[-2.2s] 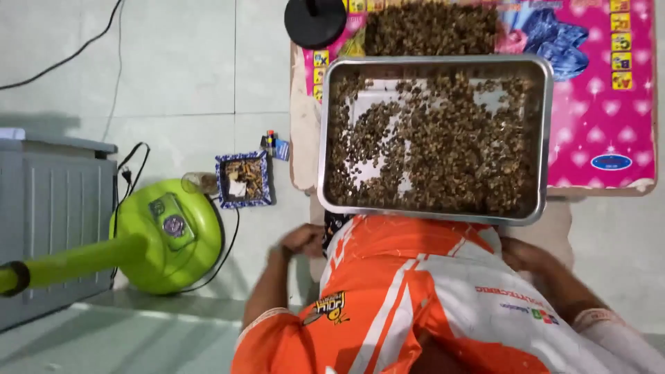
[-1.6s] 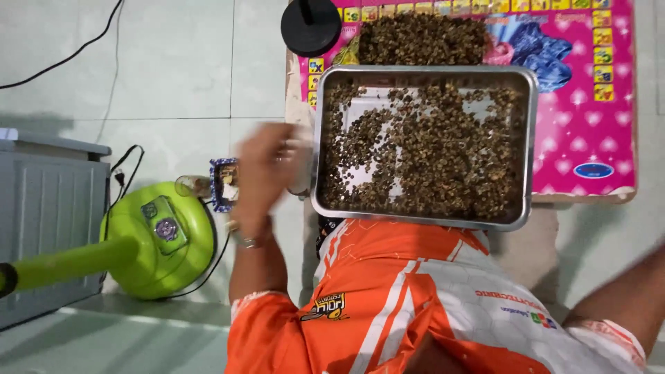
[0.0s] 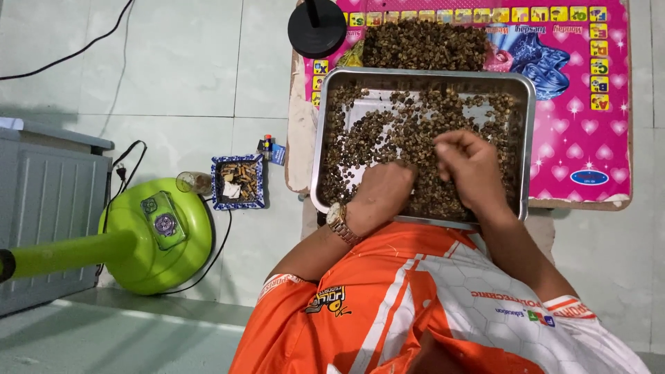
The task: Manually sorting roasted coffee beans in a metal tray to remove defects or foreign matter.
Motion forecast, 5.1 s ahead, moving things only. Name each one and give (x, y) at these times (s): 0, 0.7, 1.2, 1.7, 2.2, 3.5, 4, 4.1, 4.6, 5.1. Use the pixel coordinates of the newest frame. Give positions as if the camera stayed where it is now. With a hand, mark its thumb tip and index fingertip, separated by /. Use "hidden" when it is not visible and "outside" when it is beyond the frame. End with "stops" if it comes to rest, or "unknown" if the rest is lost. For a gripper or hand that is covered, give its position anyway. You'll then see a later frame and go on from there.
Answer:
small handful of coffee beans: hidden (401, 172) hidden hidden hidden (419, 163) (414, 168) (413, 169) (407, 174) (425, 169)
left hand: (404, 185)/(404, 182) (388, 169)/(401, 168) (403, 191)/(399, 178) (401, 172)/(398, 170) (406, 190)/(403, 181) (417, 173)/(413, 172) (401, 192)/(402, 187) (399, 189)/(398, 187) (400, 166)/(405, 166) (434, 170)/(441, 156)
right hand: (441, 148)/(438, 142) (417, 183)/(420, 177) (438, 162)/(434, 160) (423, 169)/(424, 170) (436, 188)/(447, 161) (430, 157)/(431, 165) (425, 184)/(425, 171) (421, 186)/(423, 176) (429, 165)/(422, 165) (421, 142)/(421, 150)

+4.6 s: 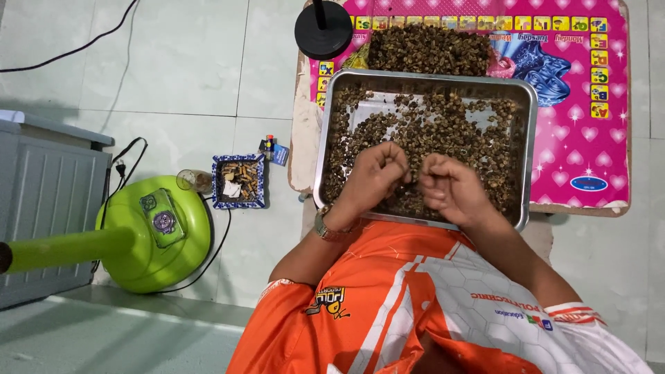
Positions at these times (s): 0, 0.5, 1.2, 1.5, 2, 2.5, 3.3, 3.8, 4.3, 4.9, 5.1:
small handful of coffee beans: (408, 177) (427, 172) (458, 45) hidden hidden hidden hidden hidden hidden hidden hidden
left hand: (403, 168)/(407, 168) (436, 173)/(443, 160) (400, 175)/(402, 153) (397, 178)/(402, 165) (399, 144)/(400, 142) (407, 147)/(409, 145) (405, 149)/(409, 147) (415, 130)/(418, 131) (405, 155)/(404, 152) (420, 141)/(420, 131) (407, 145)/(414, 138)
right hand: (430, 169)/(424, 168) (423, 146)/(423, 153) (466, 50)/(457, 42) (428, 154)/(425, 133) (429, 152)/(432, 147) (438, 150)/(436, 146) (431, 159)/(433, 148) (439, 151)/(436, 145) (431, 165)/(432, 157) (439, 147)/(437, 140) (443, 143)/(442, 136)

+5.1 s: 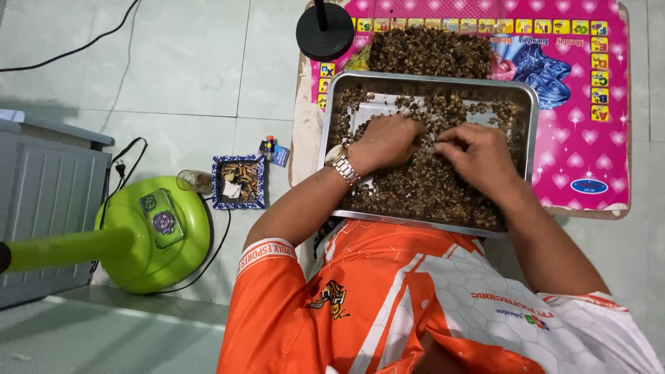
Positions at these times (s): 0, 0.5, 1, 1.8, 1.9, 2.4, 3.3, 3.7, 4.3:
left hand: (407, 147)/(414, 141) (412, 146)/(407, 151) (439, 49)/(433, 59) (407, 155)/(410, 152) (406, 156)/(408, 155) (410, 140)/(408, 142) (405, 145)/(406, 140) (392, 157)/(392, 153) (398, 166)/(398, 164)
right hand: (443, 146)/(442, 139) (469, 68)/(474, 38) (437, 153)/(436, 132) (434, 171)/(436, 154) (435, 172)/(434, 160) (438, 151)/(438, 148) (461, 100)/(452, 91) (466, 77)/(453, 55) (424, 183)/(426, 173)

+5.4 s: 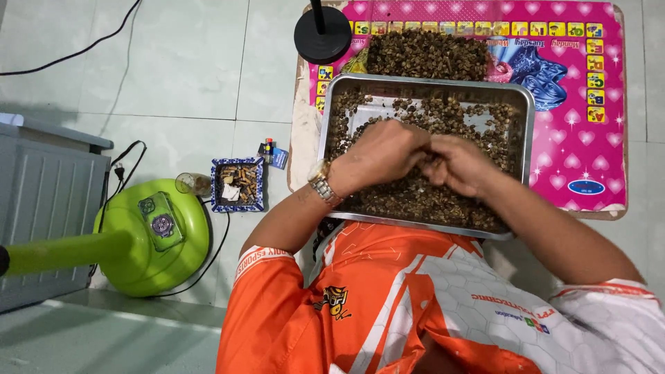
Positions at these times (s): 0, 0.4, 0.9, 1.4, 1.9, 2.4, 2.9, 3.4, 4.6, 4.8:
small handful of coffee beans: hidden hidden hidden hidden hidden hidden hidden (424, 151) (424, 162) (435, 132)
left hand: (416, 149)/(420, 153) (398, 152)/(399, 148) (398, 172)/(395, 160) (400, 153)/(403, 151) (413, 137)/(415, 135) (404, 163)/(410, 158) (399, 173)/(399, 171) (423, 157)/(428, 155) (423, 139)/(428, 147) (443, 149)/(446, 152)
right hand: (433, 134)/(419, 145) (468, 54)/(456, 39) (421, 174)/(423, 152) (427, 172)/(424, 169) (428, 160)/(426, 155) (433, 155)/(428, 152) (441, 161)/(431, 160) (432, 149)/(430, 166) (428, 149)/(418, 166) (428, 141)/(416, 155)

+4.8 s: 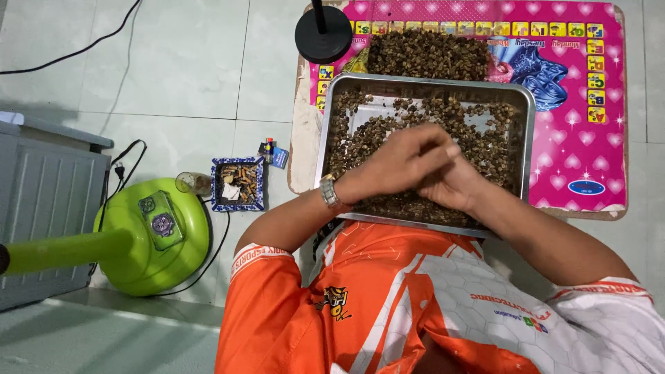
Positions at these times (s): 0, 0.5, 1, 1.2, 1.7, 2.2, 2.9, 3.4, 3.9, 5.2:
small handful of coffee beans: (435, 132) (463, 56) hidden hidden hidden hidden hidden hidden hidden hidden
left hand: (443, 149)/(447, 152) (419, 156)/(417, 148) (383, 177)/(391, 160) (381, 169)/(393, 161) (383, 159)/(390, 160) (384, 162)/(391, 164) (385, 163)/(390, 164) (390, 168)/(392, 165) (391, 172)/(391, 164) (382, 166)/(393, 164)
right hand: (428, 141)/(416, 155) (467, 61)/(457, 56) (424, 171)/(426, 146) (420, 191)/(425, 168) (427, 176)/(430, 173) (426, 169)/(431, 168) (426, 169)/(427, 166) (426, 170)/(426, 166) (425, 168)/(425, 165) (421, 176)/(426, 167)

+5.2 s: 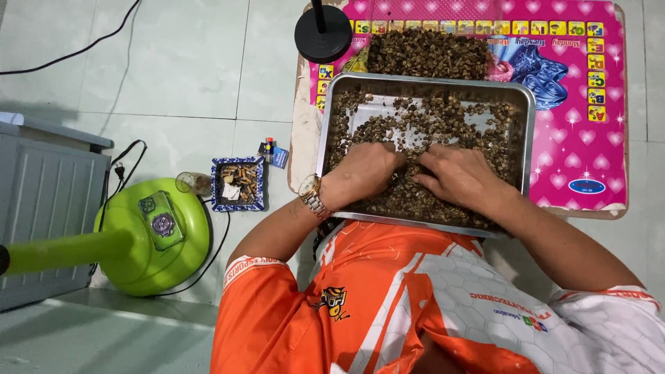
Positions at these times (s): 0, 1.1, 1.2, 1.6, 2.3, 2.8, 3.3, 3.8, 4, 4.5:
small handful of coffee beans: hidden (417, 156) (418, 156) (417, 164) (450, 53) hidden hidden hidden hidden hidden
left hand: (382, 168)/(393, 166) (403, 154)/(409, 153) (404, 158)/(410, 159) (405, 166)/(409, 164) (382, 175)/(387, 165) (383, 190)/(385, 177) (378, 179)/(385, 175) (379, 179)/(385, 177) (378, 180)/(384, 179) (376, 181)/(379, 176)
right hand: (421, 178)/(426, 168) (422, 143)/(410, 148) (422, 136)/(408, 151) (417, 145)/(404, 156) (454, 56)/(440, 46) (416, 183)/(415, 166) (419, 187)/(418, 186) stops

